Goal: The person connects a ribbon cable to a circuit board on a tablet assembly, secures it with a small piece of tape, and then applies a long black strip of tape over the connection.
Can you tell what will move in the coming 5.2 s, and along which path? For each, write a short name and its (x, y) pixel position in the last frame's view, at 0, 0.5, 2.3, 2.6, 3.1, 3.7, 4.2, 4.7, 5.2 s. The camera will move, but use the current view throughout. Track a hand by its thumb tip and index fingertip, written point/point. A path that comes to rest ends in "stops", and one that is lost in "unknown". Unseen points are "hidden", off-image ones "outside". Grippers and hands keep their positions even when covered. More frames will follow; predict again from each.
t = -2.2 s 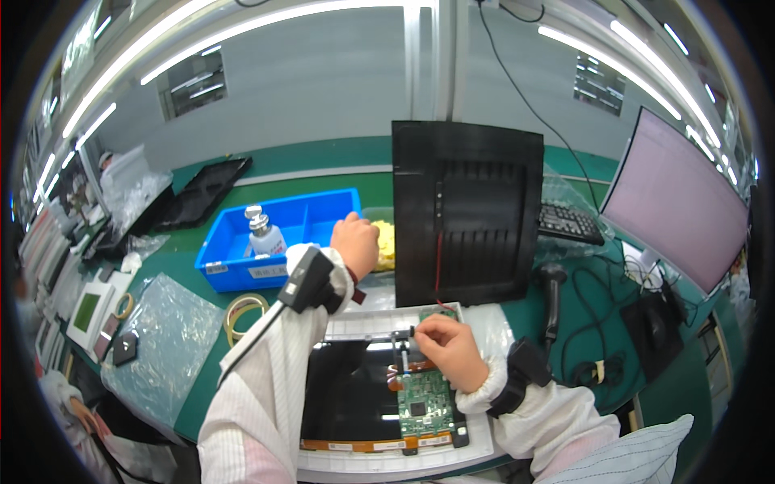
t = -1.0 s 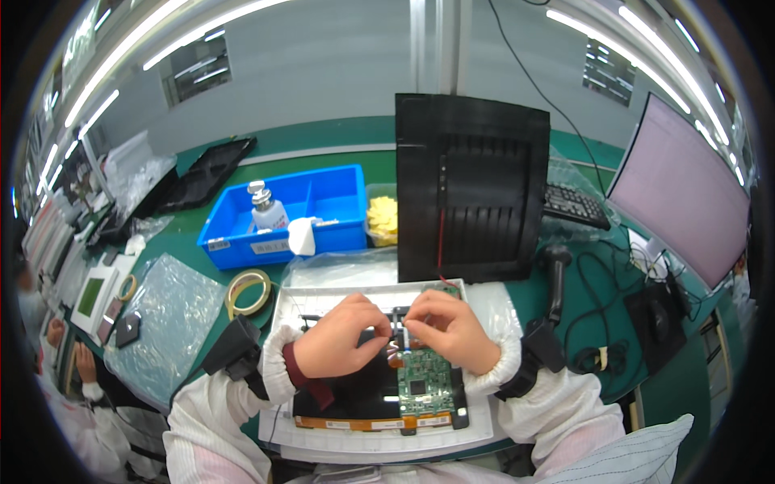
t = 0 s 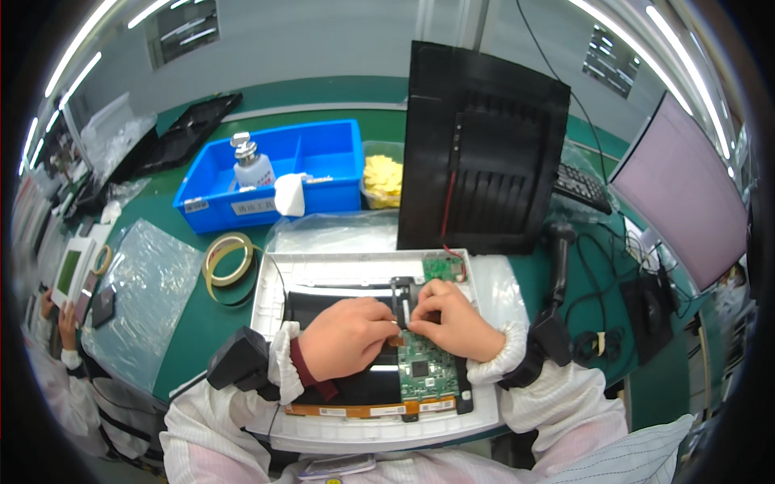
long black tape strip unwound from its roll: (231, 298) (231, 298) (231, 298) (231, 298) (231, 298) (261, 289) (259, 318) (268, 301) (275, 305)
left hand: (382, 342)/(394, 336) (379, 352)/(395, 343) (386, 348)/(399, 335) (383, 347)/(398, 334) (267, 260)/(275, 252) (273, 337)/(281, 333) (390, 356)/(391, 349) (397, 337)/(395, 326) (398, 341)/(397, 336)

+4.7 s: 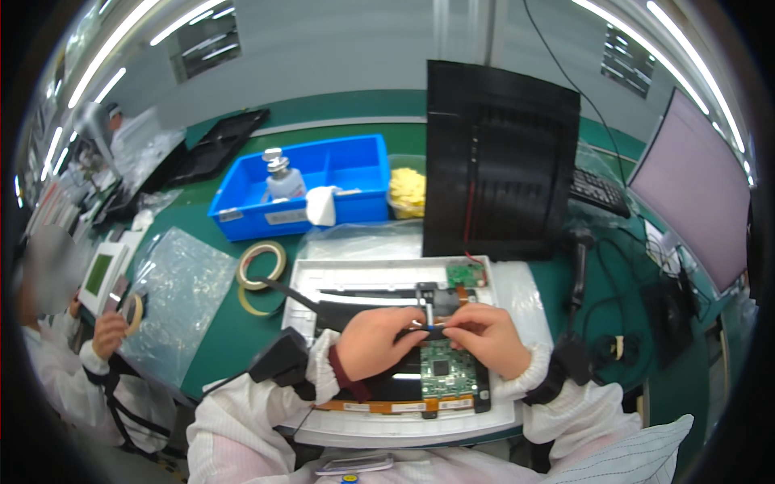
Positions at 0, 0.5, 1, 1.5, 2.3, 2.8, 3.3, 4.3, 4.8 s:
long black tape strip unwound from its roll: (303, 300) (308, 305) (313, 304) (304, 310) (305, 308) (310, 304) (262, 299) stops
left hand: (422, 338)/(420, 327) (423, 341)/(422, 336) (420, 344)/(423, 339) (426, 350)/(424, 349) (426, 354)/(425, 355) (426, 354)/(425, 354) (358, 260)/(358, 256) (429, 363)/(431, 359) (426, 354)/(428, 349)
right hand: (447, 334)/(445, 330) (444, 336)/(441, 334) (442, 342)/(437, 338) (437, 353)/(436, 346) (436, 356)/(440, 351) (437, 355)/(440, 353) (441, 357)/(437, 356) (442, 358)/(442, 348) (440, 355)/(442, 345)

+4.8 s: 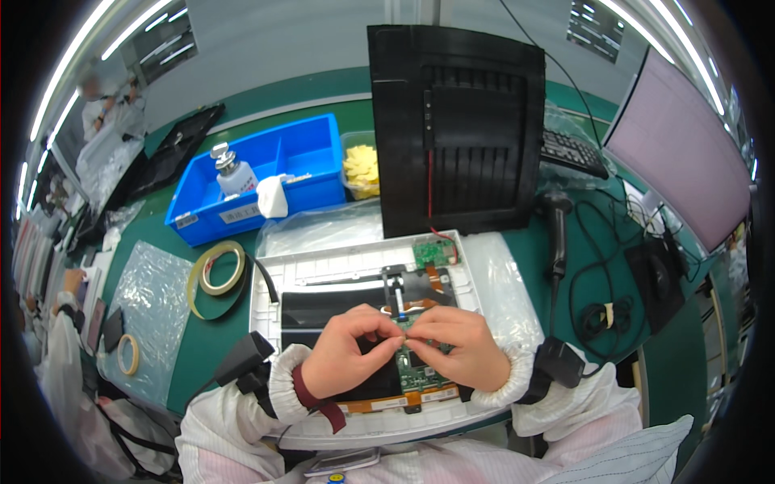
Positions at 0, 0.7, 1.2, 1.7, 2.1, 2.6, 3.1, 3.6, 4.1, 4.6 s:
small black tape piece: (404, 339) (410, 324) (412, 319) (415, 310) (413, 313) (406, 327) (407, 338) (397, 327) stops
small yellow tape backing: hidden (399, 322) (344, 168) hidden hidden hidden hidden hidden hidden hidden
left hand: (397, 345)/(398, 339) (386, 330)/(385, 323) (337, 174)/(336, 173) (375, 221)/(376, 218) (404, 322)/(399, 324) (397, 329)/(395, 329) (394, 345)/(395, 336) (383, 355)/(394, 344) stops
right hand: (411, 345)/(412, 335) (419, 332)/(415, 329) (419, 326)/(415, 325) (423, 317)/(418, 318) (428, 323)/(427, 313) (425, 335)/(423, 325) (418, 342)/(418, 332) (404, 326)/(411, 320) (401, 333)/(409, 326) (401, 334)/(409, 326)

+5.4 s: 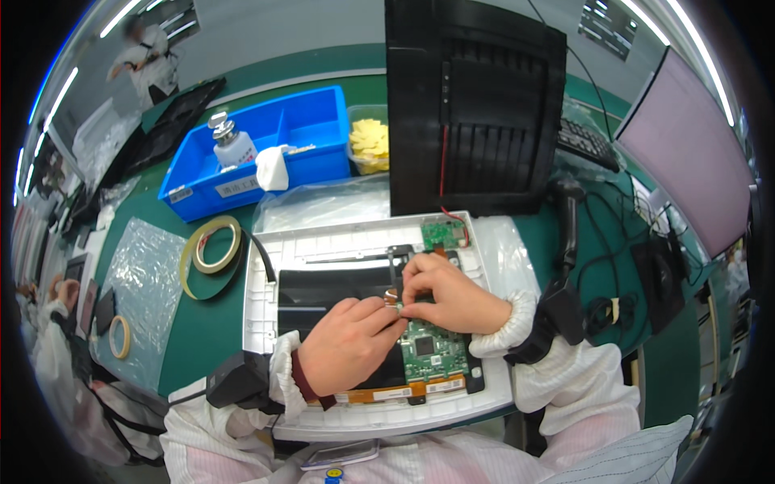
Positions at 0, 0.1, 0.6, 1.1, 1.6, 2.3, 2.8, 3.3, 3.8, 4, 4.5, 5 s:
long black tape strip unwound from its roll: (214, 286) (214, 286) (214, 286) (214, 286) (214, 286) (200, 257) (263, 285) (274, 295) (274, 289) (276, 288) (256, 335) (271, 346)
left hand: (385, 345)/(402, 328) (384, 345)/(401, 329) (384, 345)/(403, 328) (376, 339)/(399, 313) (374, 339)/(402, 321) (262, 260)/(265, 256) (361, 334)/(368, 320) (389, 352)/(402, 329) (400, 347)/(398, 341) (400, 348)/(398, 342) (392, 352)/(382, 350) (395, 386)/(387, 386)
right hand: (406, 316)/(414, 309) (405, 316)/(413, 310) (404, 309)/(417, 297) (418, 306)/(416, 299) (430, 329)/(414, 314) (430, 334)/(417, 326) (425, 324)/(416, 316) (422, 352)/(416, 347) (423, 342)/(422, 338) (418, 356)/(419, 347) (436, 342)/(445, 337) (452, 371)/(464, 364)

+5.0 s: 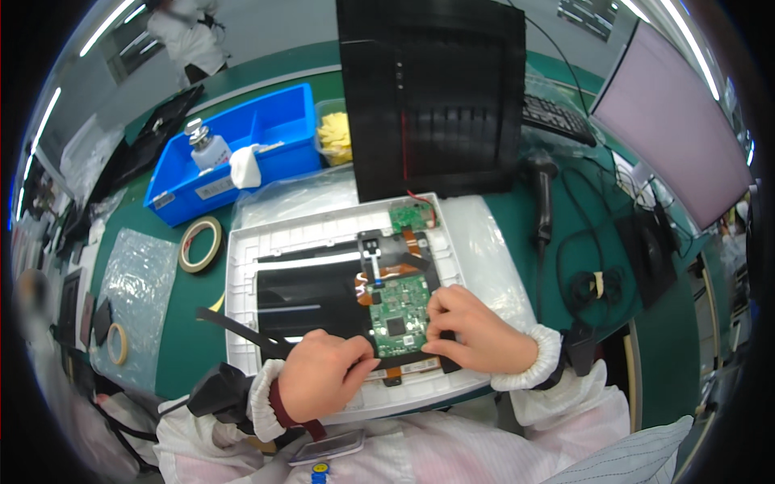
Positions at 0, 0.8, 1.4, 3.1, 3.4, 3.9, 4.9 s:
long black tape strip unwound from its roll: (252, 335) (254, 339) (250, 335) (255, 334) (249, 329) (249, 320) (198, 289)
left hand: (372, 369)/(364, 370) (371, 369)/(357, 370) (371, 364)/(362, 365) (376, 372)/(375, 370) (372, 368)/(372, 368) (367, 344)/(367, 350) (375, 346)/(381, 344)
right hand: (428, 352)/(440, 345) (430, 352)/(444, 346) (427, 350)/(441, 345) (405, 370)/(404, 357) (393, 364)/(391, 356) (396, 352)/(386, 350) (394, 342)/(390, 339)

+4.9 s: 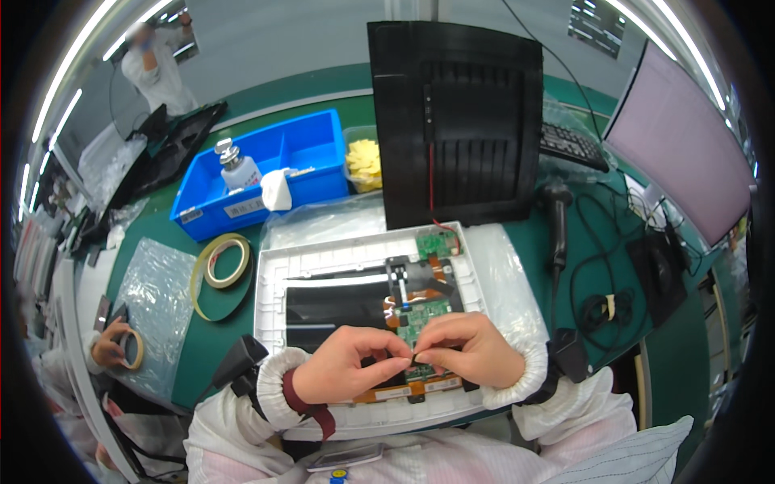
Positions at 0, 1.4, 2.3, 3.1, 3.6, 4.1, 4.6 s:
longer black tape piece: (414, 357) (420, 340) (415, 345) (414, 345) (415, 345) (417, 346) (432, 311)
left hand: (402, 365)/(407, 363) (414, 351)/(418, 342) (406, 353)/(409, 344) (407, 351)/(408, 344) (408, 352)/(411, 344) (404, 355)/(406, 349) (388, 332)/(390, 328)
right hand: (420, 361)/(417, 358) (429, 349)/(427, 341) (423, 351)/(420, 344) (422, 351)/(420, 346) (424, 352)/(424, 345) (424, 354)/(426, 349) (439, 335)/(436, 329)

